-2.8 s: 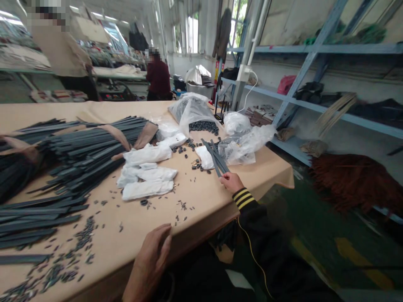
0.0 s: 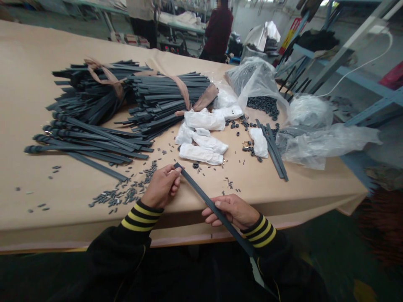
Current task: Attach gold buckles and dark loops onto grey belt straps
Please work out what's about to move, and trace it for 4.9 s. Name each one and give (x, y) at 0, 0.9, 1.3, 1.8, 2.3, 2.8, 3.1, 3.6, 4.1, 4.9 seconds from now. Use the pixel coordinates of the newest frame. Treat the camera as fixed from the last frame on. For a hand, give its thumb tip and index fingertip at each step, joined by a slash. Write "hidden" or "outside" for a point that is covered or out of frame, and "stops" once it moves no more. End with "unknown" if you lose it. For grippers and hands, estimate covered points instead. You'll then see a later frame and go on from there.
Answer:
grey belt strap: (212, 206) (205, 209) (205, 205) (201, 192) (227, 196) (217, 182) (214, 182) (214, 188) (209, 184) (253, 192)
dark belt loop: (195, 165) (195, 165) (195, 165) (195, 165) (195, 166) (197, 171) (197, 179) (206, 187) hidden hidden
left hand: (184, 170)/(181, 173) (186, 179)/(184, 182) (189, 187)/(186, 176) (198, 195)/(201, 199) (195, 171)/(199, 168) (202, 170)/(201, 171) (202, 177)/(203, 174) (204, 186)/(205, 186) (214, 183)/(210, 187) (228, 159)/(227, 163)
right hand: (214, 202)/(206, 204) (193, 198)/(192, 197) (192, 192)/(192, 194) (198, 195)/(200, 196) (217, 176)/(217, 176) (214, 178)/(213, 180) (214, 180)/(211, 183) (216, 187)/(217, 194) (216, 179)/(213, 179) (248, 170)/(244, 177)

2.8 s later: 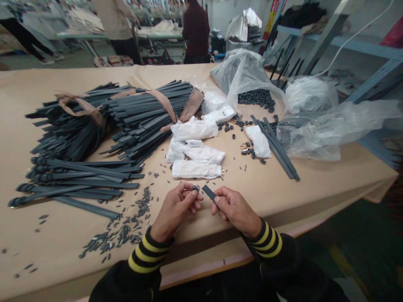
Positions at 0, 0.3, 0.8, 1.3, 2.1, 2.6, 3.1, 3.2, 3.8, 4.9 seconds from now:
grey belt strap: (217, 201) (214, 203) (215, 210) (209, 206) (261, 205) (249, 189) (242, 184) (241, 187) (244, 225) (250, 240)
dark belt loop: (195, 190) (196, 200) (207, 207) hidden hidden hidden hidden hidden hidden hidden
gold buckle: (224, 173) (224, 173) (224, 173) (224, 173) hidden hidden (224, 187) (226, 189) (216, 197) (218, 212)
left hand: (198, 191)/(198, 190) (198, 201)/(201, 194) (203, 210)/(204, 209) (215, 204)/(211, 207) (226, 170)/(227, 173) (219, 178)/(218, 179) (222, 183)/(224, 181) (227, 187)/(227, 188) (218, 198)/(217, 202) (218, 208)/(219, 222)
right hand: (213, 198)/(212, 200) (212, 202)/(211, 205) (217, 209)/(220, 216) (216, 199)/(212, 198) (251, 180)/(248, 188) (245, 185)/(243, 196) (228, 188)/(224, 193) (227, 189)/(225, 196) (218, 203)/(221, 207) (221, 213)/(222, 215)

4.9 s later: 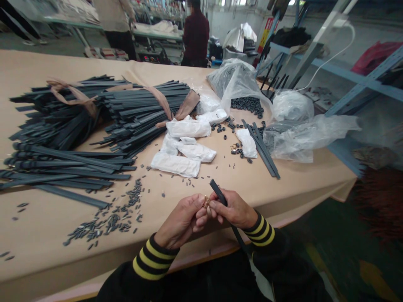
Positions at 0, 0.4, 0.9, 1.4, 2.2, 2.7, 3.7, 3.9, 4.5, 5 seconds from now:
grey belt strap: (233, 225) (233, 223) (215, 197) (209, 206) (204, 206) (201, 204) (204, 203) (202, 206) (207, 208) (204, 198)
gold buckle: (207, 202) (205, 203) (199, 200) (199, 198) (210, 207) (207, 208) (210, 204) (209, 208) (200, 203) (196, 191)
left hand: (207, 197)/(207, 210) (204, 200)/(207, 201) (201, 196)/(200, 195) (200, 197)/(199, 193) (211, 204)/(207, 206) (205, 205)/(207, 210) (206, 208)/(211, 204) (203, 207)/(208, 209) (206, 205)/(200, 210) (204, 192)/(201, 202)
right hand: (209, 202)/(210, 205) (210, 201)/(212, 204) (207, 200)/(209, 199) (210, 207)/(207, 207) (210, 210)/(211, 205) (210, 209)/(208, 210) (209, 205)/(212, 204) (209, 207)/(211, 206) (205, 208)/(207, 209) (202, 198)/(203, 198)

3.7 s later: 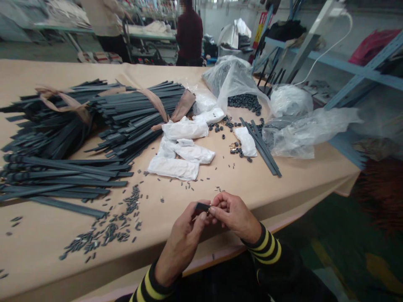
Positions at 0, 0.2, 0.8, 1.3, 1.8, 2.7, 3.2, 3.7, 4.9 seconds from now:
grey belt strap: (204, 208) (202, 211) (208, 213) (204, 202) (202, 198) (215, 177) (218, 180) (224, 180) (218, 177)
gold buckle: (210, 209) (209, 213) (200, 209) (195, 197) (194, 195) (186, 195) (189, 198) (189, 197) hidden
left hand: (206, 213)/(211, 209) (203, 212)/(208, 214) (206, 210)/(200, 215) (204, 196)/(202, 207) (202, 193)/(200, 206) (194, 191)/(195, 200) (197, 196)/(196, 202) (198, 195)/(196, 203) (196, 195)/(200, 200)
right hand: (209, 210)/(213, 208) (209, 212)/(212, 210) (206, 214)/(207, 213) (202, 202)/(203, 202) (201, 196)/(204, 200) (205, 190)/(204, 192) (205, 194)/(207, 195) (204, 196)/(205, 198) (197, 200)/(200, 199)

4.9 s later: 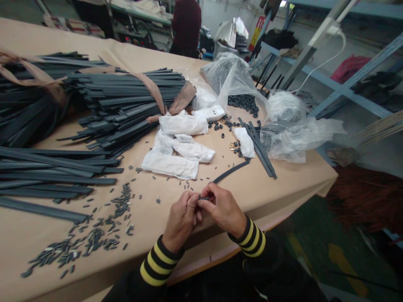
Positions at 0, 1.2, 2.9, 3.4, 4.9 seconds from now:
grey belt strap: (222, 177) (208, 203) hidden hidden hidden
grey belt strap: hidden hidden (244, 145) (210, 205) (235, 222)
left hand: (199, 196)/(201, 201) (206, 202)/(205, 207) unknown
right hand: (199, 201)/(203, 199) (215, 205)/(216, 211) (250, 158)/(247, 161) (223, 211)/(226, 220) (225, 178)/(220, 177)

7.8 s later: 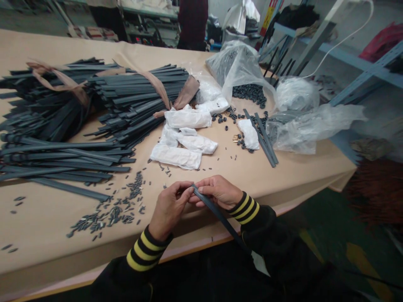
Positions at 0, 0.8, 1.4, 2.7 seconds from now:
grey belt strap: (222, 218) (239, 192) (251, 185) hidden
left hand: (195, 188)/(195, 186) (198, 161)/(204, 158) (232, 142)/(235, 144) (213, 179)/(210, 190)
right hand: (196, 193)/(194, 192) (226, 166)/(226, 170) (247, 158)/(246, 162) (211, 182)/(212, 185)

